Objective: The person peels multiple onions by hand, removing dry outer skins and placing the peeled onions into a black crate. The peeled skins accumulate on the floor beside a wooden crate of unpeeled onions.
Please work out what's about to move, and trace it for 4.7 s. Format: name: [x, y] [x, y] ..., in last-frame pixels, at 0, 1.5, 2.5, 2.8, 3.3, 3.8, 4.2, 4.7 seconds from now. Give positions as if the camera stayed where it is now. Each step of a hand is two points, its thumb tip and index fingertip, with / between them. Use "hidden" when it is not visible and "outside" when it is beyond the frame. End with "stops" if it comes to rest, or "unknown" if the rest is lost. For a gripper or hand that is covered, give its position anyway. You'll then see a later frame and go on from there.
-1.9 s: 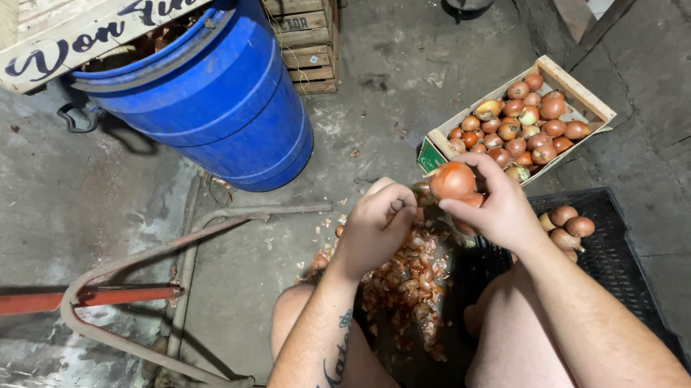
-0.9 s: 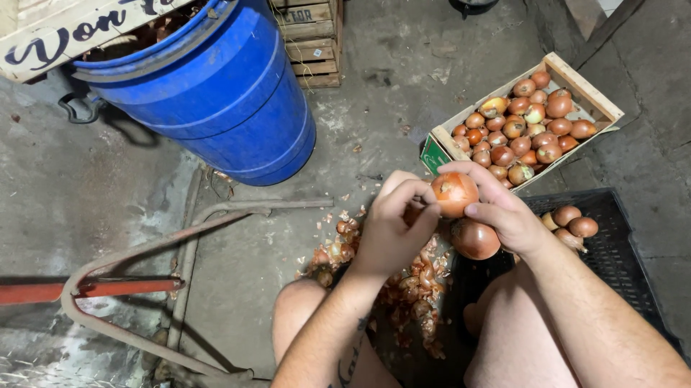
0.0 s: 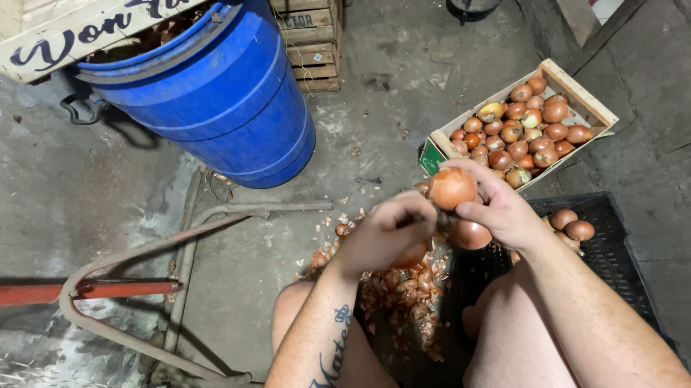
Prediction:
glossy orange onion: [452, 189] [444, 204] [456, 191] [460, 187] [443, 204] [443, 199] stops
small brown onion: [408, 249] hidden [406, 210] [404, 205] hidden hidden hidden hidden
left hand: [431, 225]/[438, 226] [427, 193]/[428, 187] [429, 198]/[426, 201] [430, 200]/[418, 174] [437, 211]/[437, 176] [432, 203]/[435, 178] [427, 206]/[435, 179] [423, 205]/[432, 183]
right hand: [462, 206]/[448, 162] [441, 229]/[434, 179] [474, 187]/[452, 170] [490, 173]/[439, 204] [467, 189]/[444, 181] [442, 213]/[430, 184] [440, 215]/[433, 179] [438, 215]/[434, 175]

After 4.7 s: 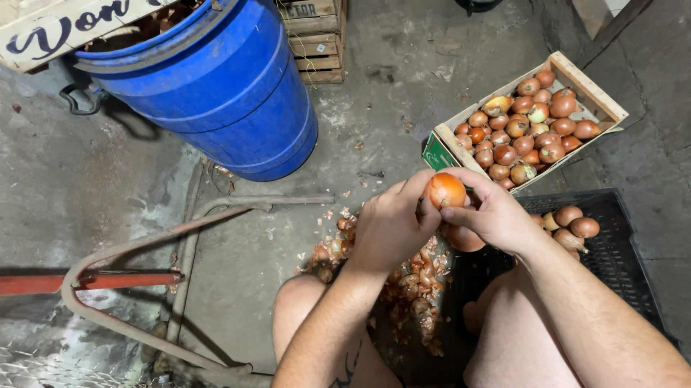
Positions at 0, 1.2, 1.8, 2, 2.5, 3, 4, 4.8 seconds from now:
glossy orange onion: [446, 192] [435, 198] [439, 205] [446, 201] [442, 209] [453, 193] [444, 193] [446, 190]
large brown onion: [464, 232] [464, 226] [464, 218] [469, 215] [466, 221] [472, 237] [461, 236] [462, 232]
left hand: [426, 201]/[436, 179] [425, 195]/[427, 178] [396, 178]/[396, 186] [411, 187]/[400, 183] [415, 189]/[414, 190] [445, 203]/[445, 177] [417, 193]/[430, 184] [413, 191]/[422, 174]
right hand: [441, 211]/[438, 170] [447, 228]/[452, 167] [430, 232]/[441, 183] [434, 227]/[446, 177] [434, 229]/[440, 190] [481, 181]/[451, 165] [437, 221]/[440, 164] [439, 215]/[443, 161]

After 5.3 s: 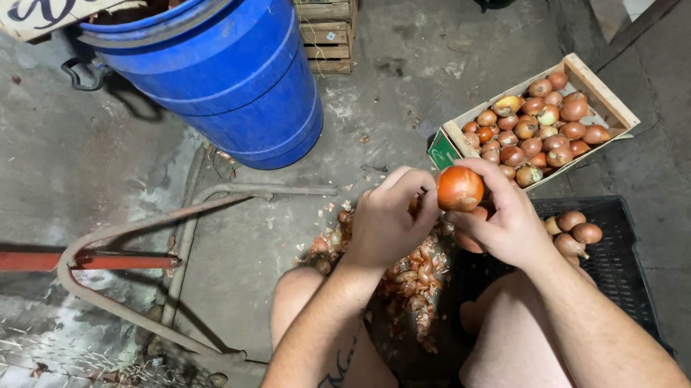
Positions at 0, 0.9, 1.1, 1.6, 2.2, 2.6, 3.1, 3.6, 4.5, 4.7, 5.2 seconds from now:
large brown onion: [472, 230] [476, 236] [469, 235] [467, 233] [474, 238] [481, 248] [475, 242] [479, 241] stops
small brown onion: [413, 206] hidden hidden hidden hidden hidden [427, 215] [413, 200] [410, 199] hidden hidden
left hand: [438, 190]/[437, 193] [440, 193]/[441, 167] [441, 191]/[441, 167] [431, 190]/[442, 173] [430, 188]/[443, 169] [455, 198]/[463, 167] [451, 199]/[449, 188] [436, 187]/[432, 190] [432, 183]/[429, 183] [450, 195]/[444, 170] [449, 200]/[443, 198]
right hand: [447, 218]/[456, 159] [462, 207]/[461, 157] [452, 213]/[457, 162] [447, 216]/[456, 159] [469, 197]/[464, 158] [492, 180]/[457, 201] [468, 190]/[453, 165] [479, 194]/[460, 170] [479, 192]/[453, 175] [495, 176]/[453, 188] [490, 190]/[463, 176]

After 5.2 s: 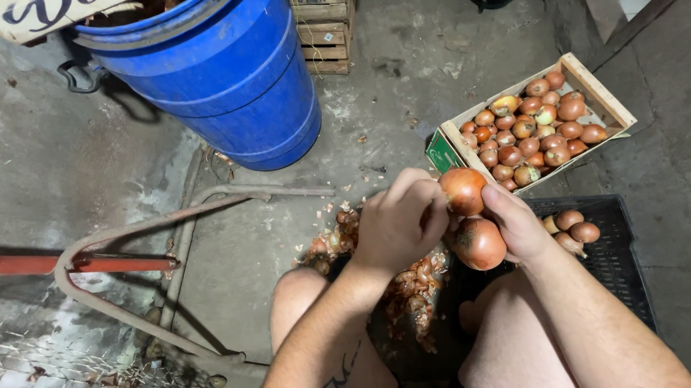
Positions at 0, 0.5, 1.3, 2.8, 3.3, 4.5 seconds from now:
large brown onion: [478, 244] [483, 248] [483, 248] [468, 226] [469, 221] [480, 226]
left hand: [446, 201]/[439, 200] [417, 182]/[417, 190] [451, 204]/[452, 181] [439, 200]/[448, 178] [437, 193]/[440, 186] [448, 201]/[441, 202]
right hand: [487, 191]/[460, 177] [486, 198]/[450, 173] [487, 192]/[460, 197] [446, 226]/[471, 175] [443, 219]/[475, 171] [456, 220]/[454, 181]

